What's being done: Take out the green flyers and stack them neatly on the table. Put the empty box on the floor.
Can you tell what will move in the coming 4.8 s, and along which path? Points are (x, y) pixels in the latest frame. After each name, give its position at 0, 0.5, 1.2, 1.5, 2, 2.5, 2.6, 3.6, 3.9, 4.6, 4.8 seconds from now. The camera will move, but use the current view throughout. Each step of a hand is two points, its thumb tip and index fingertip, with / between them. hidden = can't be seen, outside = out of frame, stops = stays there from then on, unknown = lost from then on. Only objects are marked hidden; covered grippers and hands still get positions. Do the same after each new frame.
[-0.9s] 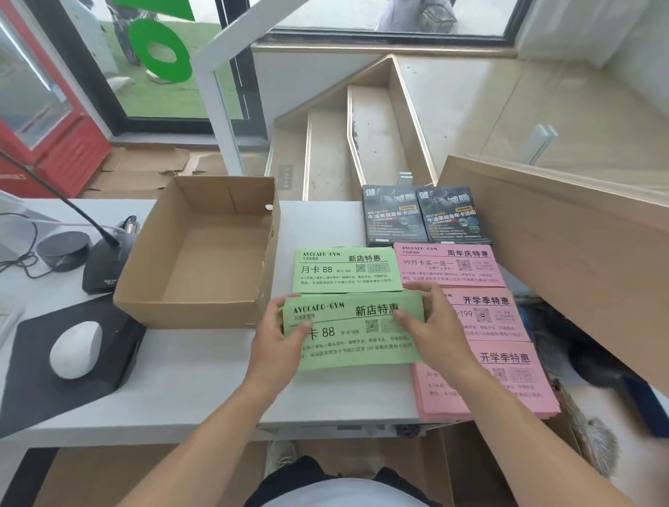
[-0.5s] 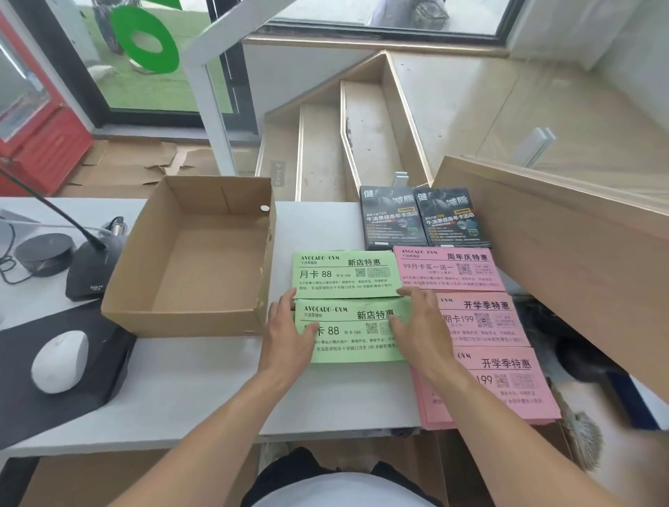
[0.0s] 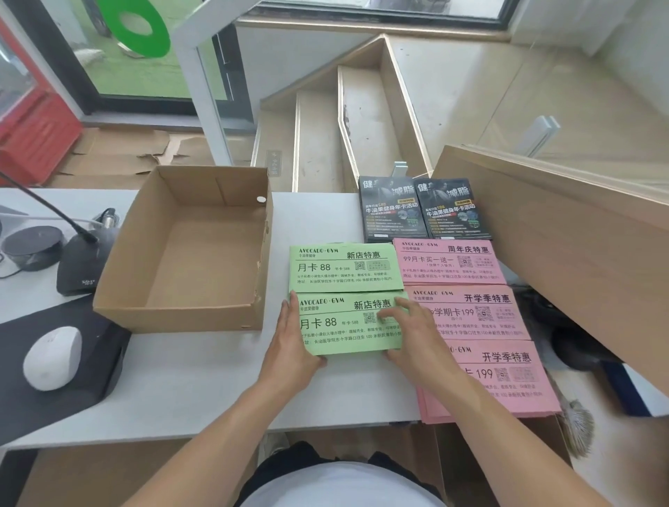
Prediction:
stack of green flyers: (350, 324) (349, 323) (337, 320) (337, 320) (337, 320) (337, 320) (337, 320) hidden hidden hidden hidden
shallow brown cardboard box: (190, 251) (190, 251) (190, 251) (190, 251) (190, 251) (205, 252) (206, 254) outside hidden hidden hidden
left hand: (326, 359)/(289, 289) (331, 359)/(290, 285) (343, 321)/(328, 276) (330, 318)/(320, 279) (337, 322)/(328, 278) (166, 291)/(148, 275) (169, 295)/(157, 284) unknown
right hand: (387, 349)/(380, 314) (374, 350)/(378, 311) (349, 318)/(360, 280) (356, 320)/(366, 287) (349, 306)/(364, 275) (252, 294)/(260, 256) (261, 302)/(262, 264) outside unknown

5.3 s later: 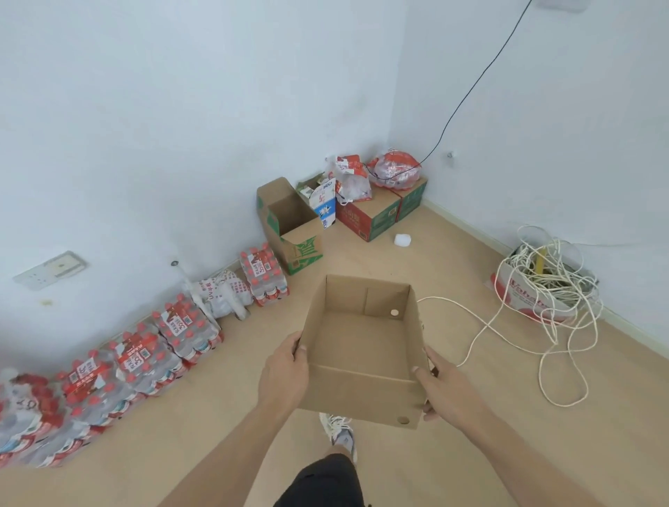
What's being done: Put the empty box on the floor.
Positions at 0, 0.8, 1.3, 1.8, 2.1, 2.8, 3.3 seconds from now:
shallow brown cardboard box: (363, 348) (367, 192) (361, 207) (350, 235) (344, 237) (344, 236) (342, 230)
left hand: (299, 346)/(310, 330) (347, 194)/(344, 200) (369, 218)/(362, 217) (365, 248)/(352, 244) (363, 252)/(353, 250) (356, 255)/(343, 253) (356, 251)/(345, 253)
right hand: (417, 370)/(416, 343) (399, 187)/(387, 184) (384, 204)/(379, 205) (375, 236)/(370, 237) (374, 243)/(374, 246) (362, 250)/(361, 251) (361, 244)/(358, 245)

